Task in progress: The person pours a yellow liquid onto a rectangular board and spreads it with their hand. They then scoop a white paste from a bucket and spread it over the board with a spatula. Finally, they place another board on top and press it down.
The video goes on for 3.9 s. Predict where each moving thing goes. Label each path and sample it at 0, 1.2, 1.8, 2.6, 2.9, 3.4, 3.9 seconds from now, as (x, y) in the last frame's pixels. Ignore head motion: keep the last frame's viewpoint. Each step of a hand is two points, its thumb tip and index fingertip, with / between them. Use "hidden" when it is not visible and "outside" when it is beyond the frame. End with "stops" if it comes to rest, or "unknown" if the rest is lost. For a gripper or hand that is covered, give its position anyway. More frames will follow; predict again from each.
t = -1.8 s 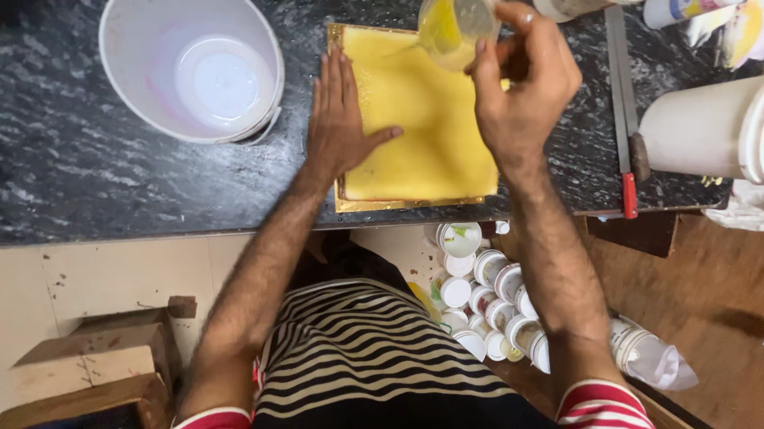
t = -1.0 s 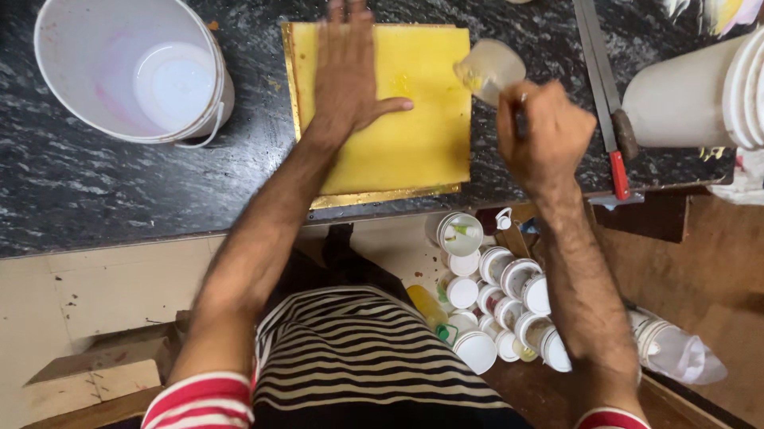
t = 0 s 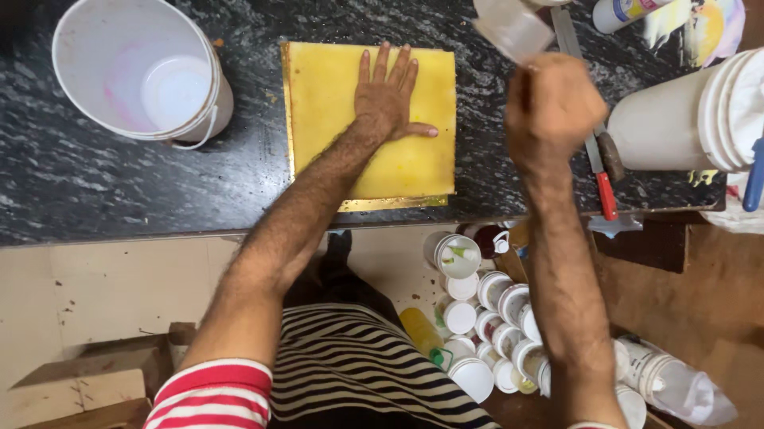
square yellow cake on gold board: (371, 122) (363, 137) (339, 118) (363, 122) (353, 128) (335, 118) (370, 119)
empty translucent white bucket: (143, 72) (143, 72) outside outside outside hidden hidden
long knife with dark handle: (591, 101) (591, 101) (591, 101) (591, 101) (591, 101) (580, 105) (510, 163)
left hand: (434, 139)/(413, 60) (323, 216)/(310, 167) outside (60, 127)/outside (309, 143)/(269, 95) (303, 145)/(260, 108) (463, 138)/(442, 112)
right hand: (526, 62)/(528, 63) (193, 80)/(217, 45) outside (444, 160)/(458, 147) (515, 182)/(527, 171) (585, 175)/(603, 168) (508, 240)/(510, 232)

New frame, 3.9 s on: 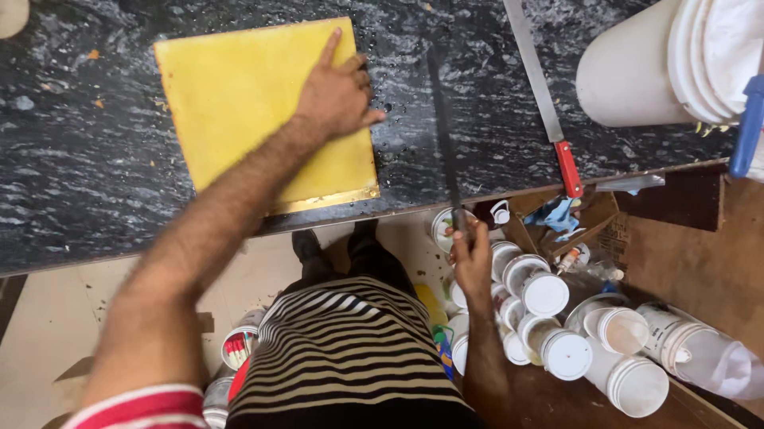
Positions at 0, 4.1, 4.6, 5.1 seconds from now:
square yellow cake on gold board: (269, 117) (269, 117) (257, 105) (203, 121)
long knife with dark handle: (445, 143) (354, 134) (441, 94) (441, 94)
left hand: (383, 122)/(359, 94) (321, 42)/(309, 45) (127, 190)/(99, 178) (172, 197)/(148, 193)
right hand: (459, 231)/(462, 221) (361, 225)/(377, 224) (386, 182)/(378, 153) (371, 113)/(357, 106)

